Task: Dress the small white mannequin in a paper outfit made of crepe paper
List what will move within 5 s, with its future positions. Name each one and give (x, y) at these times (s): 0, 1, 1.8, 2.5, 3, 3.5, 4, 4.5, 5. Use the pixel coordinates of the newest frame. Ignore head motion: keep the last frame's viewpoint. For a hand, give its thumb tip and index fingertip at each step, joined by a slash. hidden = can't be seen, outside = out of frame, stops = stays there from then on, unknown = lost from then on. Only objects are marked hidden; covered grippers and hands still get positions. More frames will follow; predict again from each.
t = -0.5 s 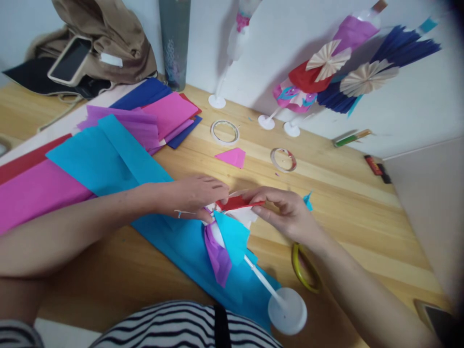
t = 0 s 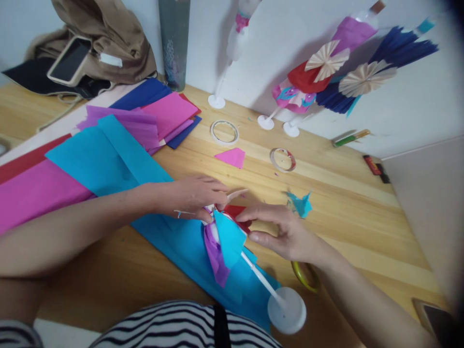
white tape strip: (236, 194) (233, 198) (227, 199) (229, 194) (228, 194) (232, 192) stops
left hand: (211, 220)/(219, 214) (213, 220)/(221, 209) (214, 222)/(216, 218) (213, 222)/(214, 216) (214, 222)/(210, 219) stops
right hand: (245, 236)/(235, 225) (237, 192)/(237, 198) (232, 193)/(230, 200) (233, 189)/(232, 195) (234, 188)/(236, 194) (251, 234)/(244, 235) (250, 225)/(238, 230) (259, 222)/(252, 216) (248, 227)/(247, 227)

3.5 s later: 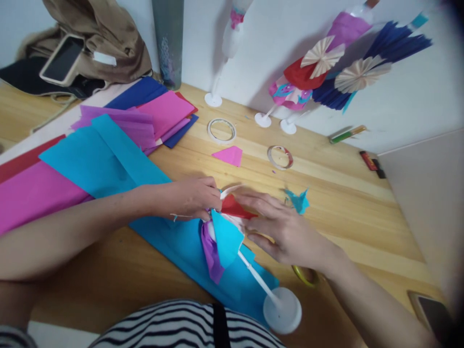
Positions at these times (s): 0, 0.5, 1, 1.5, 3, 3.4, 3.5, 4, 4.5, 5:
small pink crepe paper piece: (229, 156) (229, 156) (229, 156) (229, 156) (247, 227) (242, 227) (240, 225) (249, 215) (256, 199) (233, 209)
right hand: (250, 232)/(243, 233) (248, 223)/(236, 229) (257, 220)/(250, 214) (246, 226)/(245, 225) (245, 212)/(244, 210) (236, 214)/(238, 215) (233, 214)/(231, 212) (245, 202)/(251, 213) (259, 189)/(256, 198) (237, 215)/(233, 219)

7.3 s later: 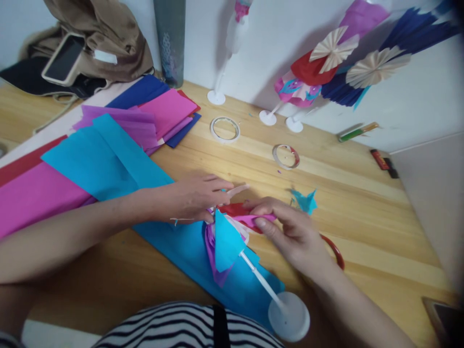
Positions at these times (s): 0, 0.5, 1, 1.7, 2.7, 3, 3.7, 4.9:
small white mannequin with layered paper skirt: (227, 233) (227, 233) (226, 234) (226, 233) (221, 237) (221, 238) stops
small pink crepe paper piece: (251, 220) (263, 195) (265, 201) stops
left hand: (211, 213)/(225, 210) (212, 216)/(216, 214) stops
right hand: (254, 215)/(252, 222) (247, 187)/(239, 183) (241, 191)/(244, 197) (245, 192)/(246, 195) (222, 227)/(212, 219) stops

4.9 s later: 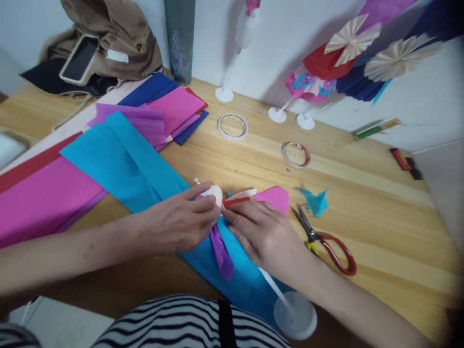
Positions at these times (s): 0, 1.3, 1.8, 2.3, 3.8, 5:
white tape strip: (242, 194) (241, 191) (242, 189) (244, 190) (249, 202) (248, 200)
right hand: (230, 222)/(220, 212) (250, 187)/(247, 193) (254, 179)/(250, 184) (258, 179)/(258, 186) (266, 197)/(268, 206) (258, 194)/(262, 201)

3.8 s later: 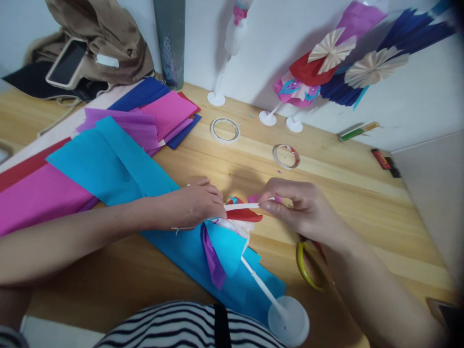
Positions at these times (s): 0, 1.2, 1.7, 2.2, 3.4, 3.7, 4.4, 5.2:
white tape strip: (242, 206) (241, 204) (242, 218) (231, 226) (242, 193) (247, 189) (243, 187) (244, 184)
left hand: (213, 218)/(217, 224) (227, 200)/(230, 207) (229, 212)/(228, 216) (227, 218)/(223, 224) (228, 195)/(222, 201) (233, 192)/(229, 197) (233, 188)/(231, 193) (235, 183)/(232, 187)
right hand: (258, 201)/(261, 209) (251, 198)/(255, 204) (245, 216)/(246, 223) (231, 209)/(229, 209) (261, 222)/(229, 219) (236, 226)/(218, 217) (222, 236)/(208, 231) (220, 239)/(212, 224)

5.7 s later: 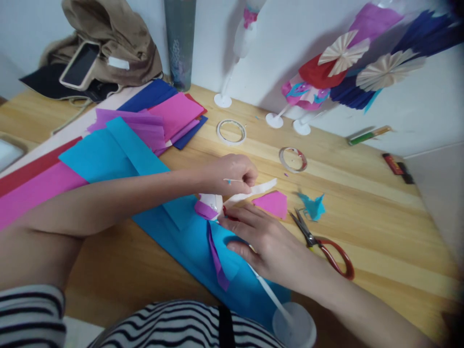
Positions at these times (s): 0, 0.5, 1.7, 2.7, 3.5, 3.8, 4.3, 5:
small pink crepe paper piece: (272, 204) (272, 204) (272, 204) (268, 205) (238, 231) (235, 228) (232, 227) (230, 223)
white tape strip: (255, 189) (250, 185) (245, 197) stops
left hand: (243, 190)/(241, 194) (242, 185)/(238, 191) (233, 203)/(246, 200) (231, 203)/(243, 200) (240, 200)/(238, 205) (234, 199)/(236, 202) (236, 201)/(240, 200) (235, 201)/(236, 204)
right hand: (227, 239)/(215, 225) (227, 239)/(214, 224) (266, 226)/(251, 210) (278, 198)/(275, 203) (251, 239)/(234, 246) (250, 238)/(232, 245) (243, 238)/(224, 244) (239, 235)/(224, 237)

